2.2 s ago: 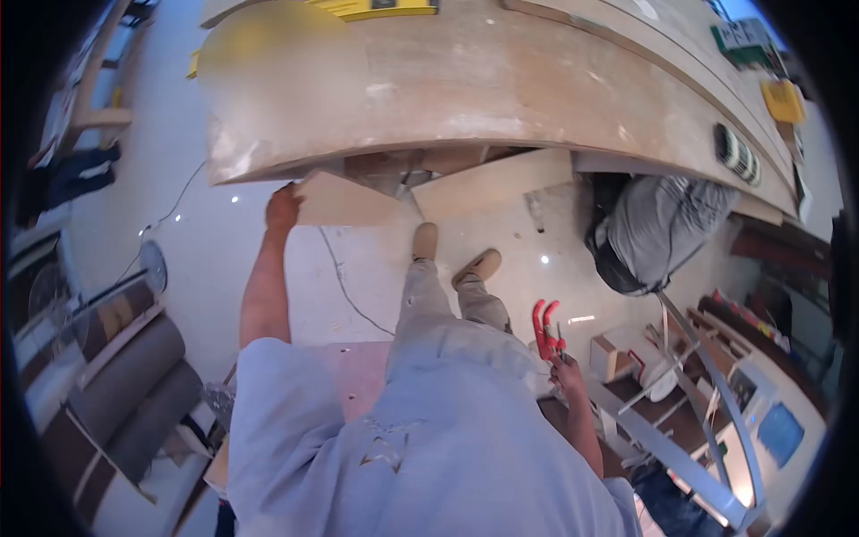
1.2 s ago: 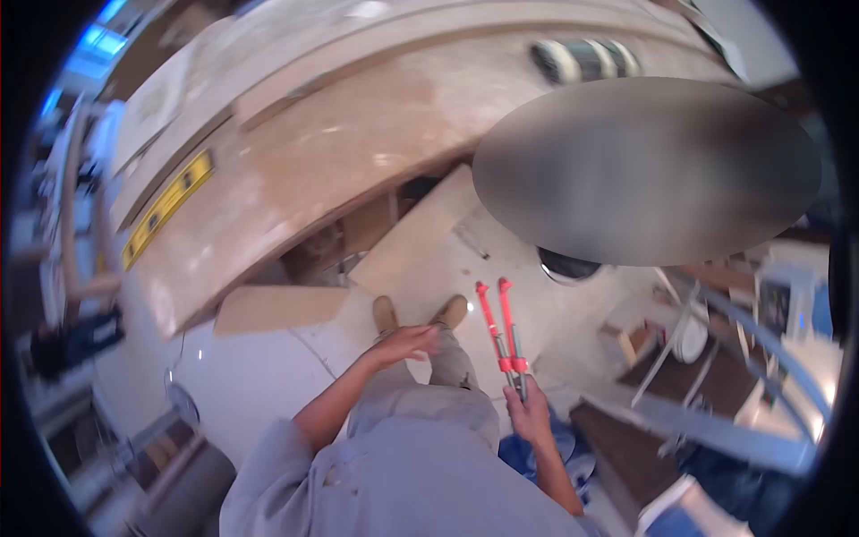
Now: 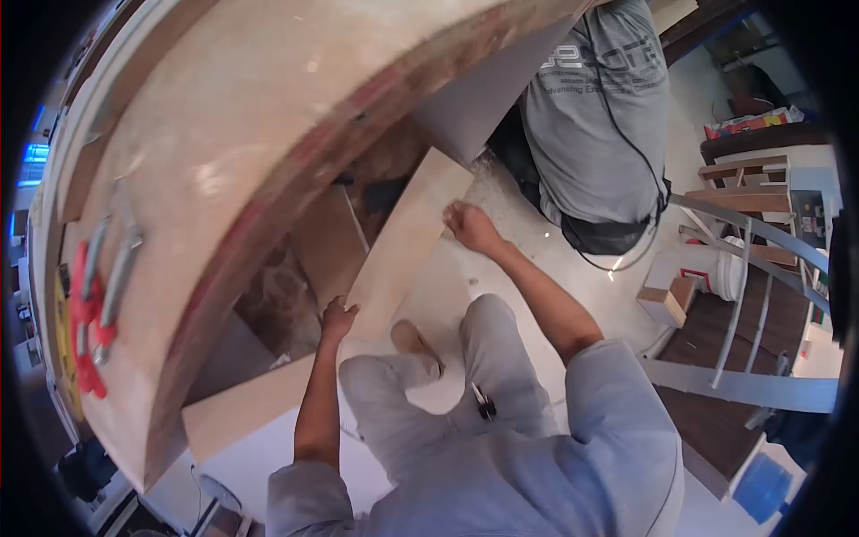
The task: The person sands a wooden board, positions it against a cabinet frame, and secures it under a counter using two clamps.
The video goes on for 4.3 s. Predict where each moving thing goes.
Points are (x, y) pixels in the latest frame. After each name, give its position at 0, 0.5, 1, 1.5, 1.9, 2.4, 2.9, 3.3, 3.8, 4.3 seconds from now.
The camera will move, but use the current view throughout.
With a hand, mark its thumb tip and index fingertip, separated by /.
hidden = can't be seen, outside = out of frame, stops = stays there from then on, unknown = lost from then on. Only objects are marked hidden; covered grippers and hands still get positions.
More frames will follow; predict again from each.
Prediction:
long plywood board: (407, 242) (406, 228) (406, 226) (402, 226) (388, 242) (360, 258) (417, 134) (481, 70) (506, 100) (491, 115)
clear plastic bottle with black cap: (465, 238) (461, 235) (460, 248) (484, 235) (491, 235) stops
left hand: (359, 307)/(347, 297) (376, 272)/(361, 260) (366, 294)/(347, 286) (365, 298)/(346, 288) (355, 289)/(340, 284) (362, 291)/(358, 281) (471, 260)/(468, 246) (527, 149)/(522, 133) (410, 229)/(411, 210) (341, 231)/(332, 217)
right hand: (448, 223)/(449, 214) (473, 249)/(480, 229) (483, 269)/(485, 257) (487, 237)/(492, 228) (497, 240)/(503, 226) (444, 228)/(429, 211) (458, 234)/(458, 214) (475, 184)/(486, 164) (524, 111)/(549, 94) (513, 97)/(529, 84)

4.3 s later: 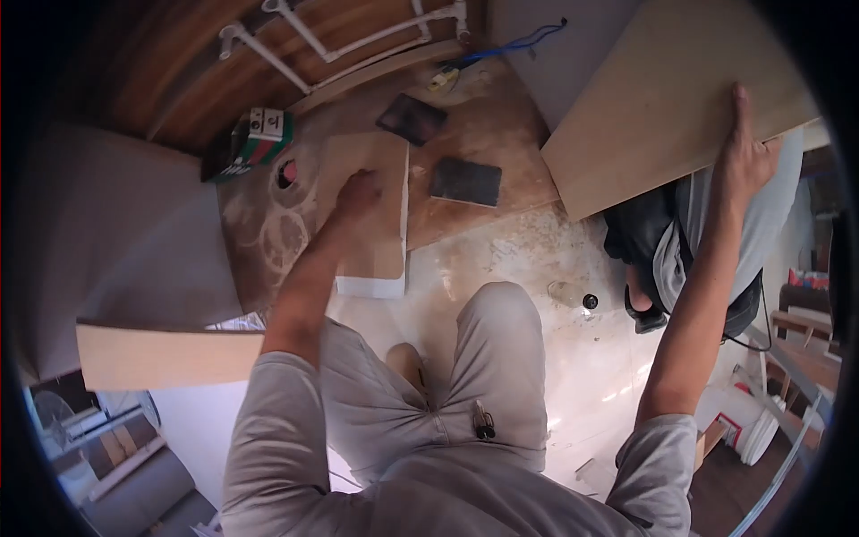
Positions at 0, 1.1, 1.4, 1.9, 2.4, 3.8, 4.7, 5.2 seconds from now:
long plywood board: (671, 114) (649, 112) (660, 100) (656, 103) (659, 108) (648, 112) (649, 114) (679, 103)
dark brown sandpaper sheet: (411, 119) (411, 119) (414, 120) (363, 152) (358, 156) stops
yellow-handled scraper: (444, 78) (444, 78) (444, 78) (444, 78) (453, 71) (377, 186) stops
left hand: (380, 196)/(378, 174) (386, 169)/(369, 143) (420, 131)/(383, 116) (390, 140)/(373, 122) (451, 88)/(446, 93) (333, 186)/(320, 165) (323, 357)/(327, 365) (348, 322)/(346, 320)
right hand: (741, 86)/(753, 88) (745, 131)/(749, 100) (742, 110)/(745, 84) (744, 130)/(740, 91) (744, 127)/(743, 92) (742, 114)/(743, 101) (744, 107)/(744, 93) (725, 110)/(730, 91)

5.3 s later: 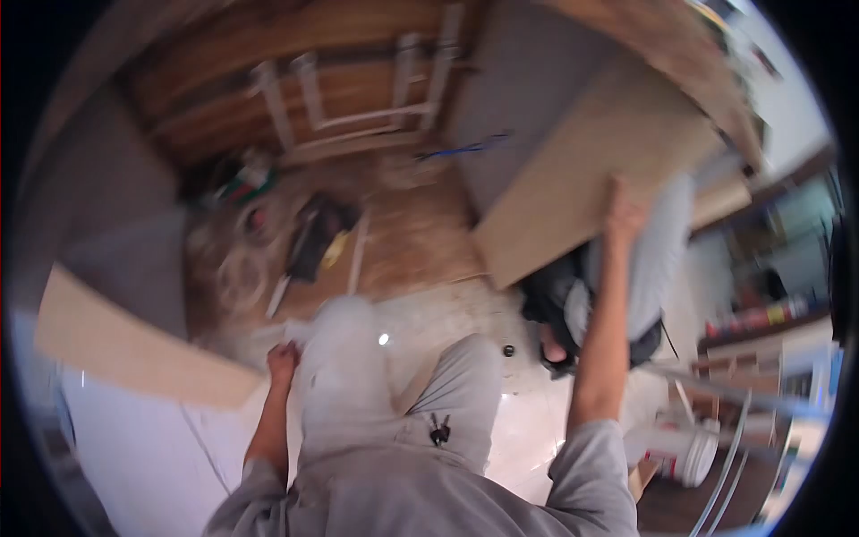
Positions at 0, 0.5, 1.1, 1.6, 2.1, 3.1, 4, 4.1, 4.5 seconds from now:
long plywood board: (591, 175) (595, 185) (591, 189) (585, 193) (589, 185) (599, 174) (576, 195) (575, 194) (581, 186)
left hand: (294, 341)/(295, 354) (309, 278)/(312, 282) (268, 317)/(272, 324) (276, 302)/(280, 306) (274, 280)/(275, 279) (287, 285)/(285, 275) (317, 304)/(317, 300) (320, 302)/(319, 296) (312, 300)/(311, 293)
right hand: (617, 179)/(638, 177) (624, 179)/(640, 179) (615, 175)/(642, 174) (606, 179)/(654, 183) (595, 191)/(626, 186) (611, 177)/(656, 189) (612, 169)/(653, 177) (612, 167)/(652, 178) (602, 167)/(655, 187)

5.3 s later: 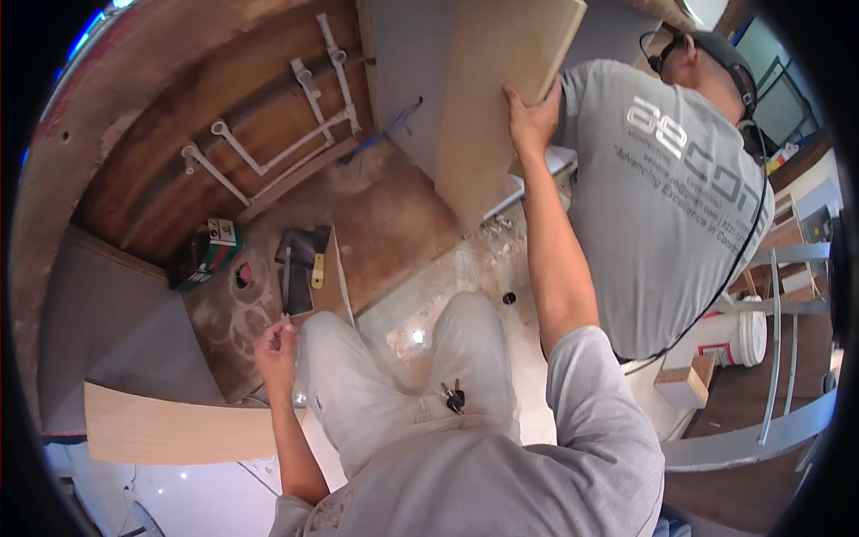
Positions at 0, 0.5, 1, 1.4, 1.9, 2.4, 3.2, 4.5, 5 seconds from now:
long plywood board: (490, 107) (487, 105) (498, 107) (500, 114) (511, 123) (507, 121) (495, 98) (496, 119) (494, 132)
left hand: (288, 327)/(290, 323) (92, 330)/(66, 311) unknown
right hand: (501, 87)/(556, 76) (511, 90)/(549, 77) (510, 95)/(549, 80) (515, 102)/(548, 87) (524, 116)/(565, 99) (522, 121)/(585, 108) (508, 109)/(541, 92) (511, 114)/(539, 98) (510, 114)/(542, 100)

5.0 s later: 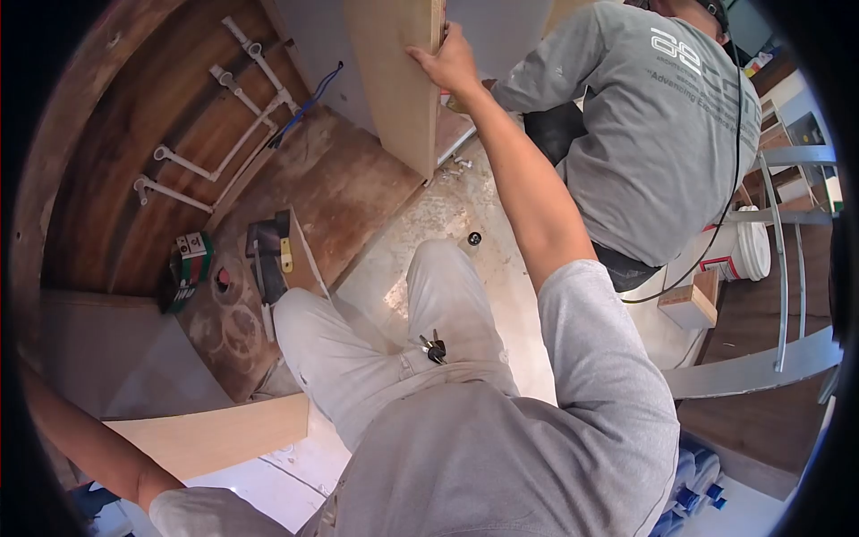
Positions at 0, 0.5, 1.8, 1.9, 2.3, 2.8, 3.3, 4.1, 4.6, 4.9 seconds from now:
long plywood board: (400, 74) (405, 43) (394, 49) (390, 51) (386, 41) (387, 3) outside (396, 45) (424, 75) (424, 75)
second long plywood board: (208, 436) (208, 436) (218, 453) (204, 461) (214, 399) (434, 182) (441, 103) (328, 98) (347, 93) (345, 87)
right hand: (410, 50)/(447, 25) (416, 54)/(447, 24) (405, 54)/(439, 29) (404, 54)/(438, 29) (406, 53)/(441, 30) (414, 57)/(446, 33) (414, 56)/(442, 34) (404, 53)/(436, 30) (435, 88)/(458, 31) (374, 85)/(377, 60)

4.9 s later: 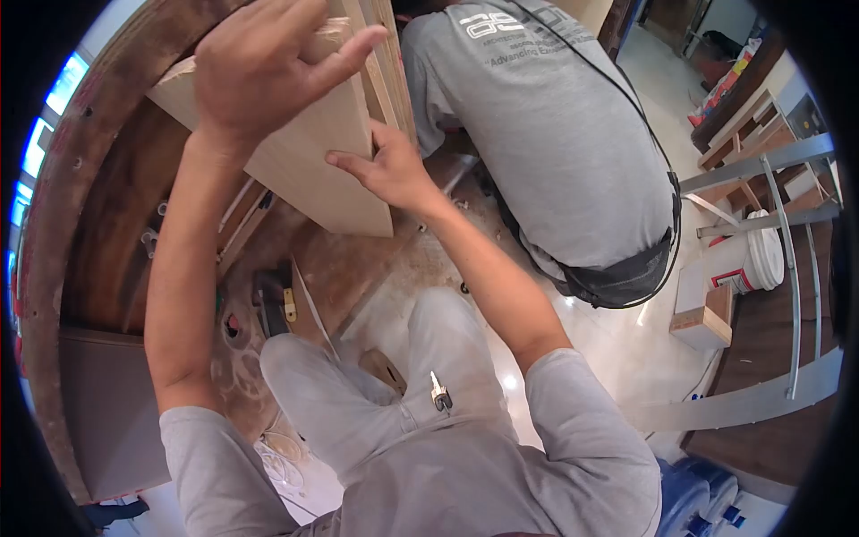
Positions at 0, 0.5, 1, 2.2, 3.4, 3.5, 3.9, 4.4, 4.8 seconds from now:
long plywood board: (378, 87) (378, 87) (378, 87) (341, 142) (346, 148) (348, 152) (359, 139) (351, 118) (348, 122)
second long plywood board: (315, 154) (291, 135) (281, 141) (568, 148) (540, 138) (536, 133) (529, 125) (511, 109) (519, 107)
left hand: (370, 28)/(333, 18) (236, 144)/(251, 136) (255, 102)/(280, 94) (391, 66)/(305, 29) (389, 67)/(325, 55) (383, 65)/(315, 56) (396, 63)/(320, 47) stops
right hand: (328, 159)/(333, 131) (326, 168)/(330, 141) (309, 196)/(314, 158) (580, 222)/(599, 190) (545, 202)/(560, 190) (540, 201)/(558, 185) (530, 188)/(551, 170) (524, 169)/(536, 156) (532, 172)/(545, 160)

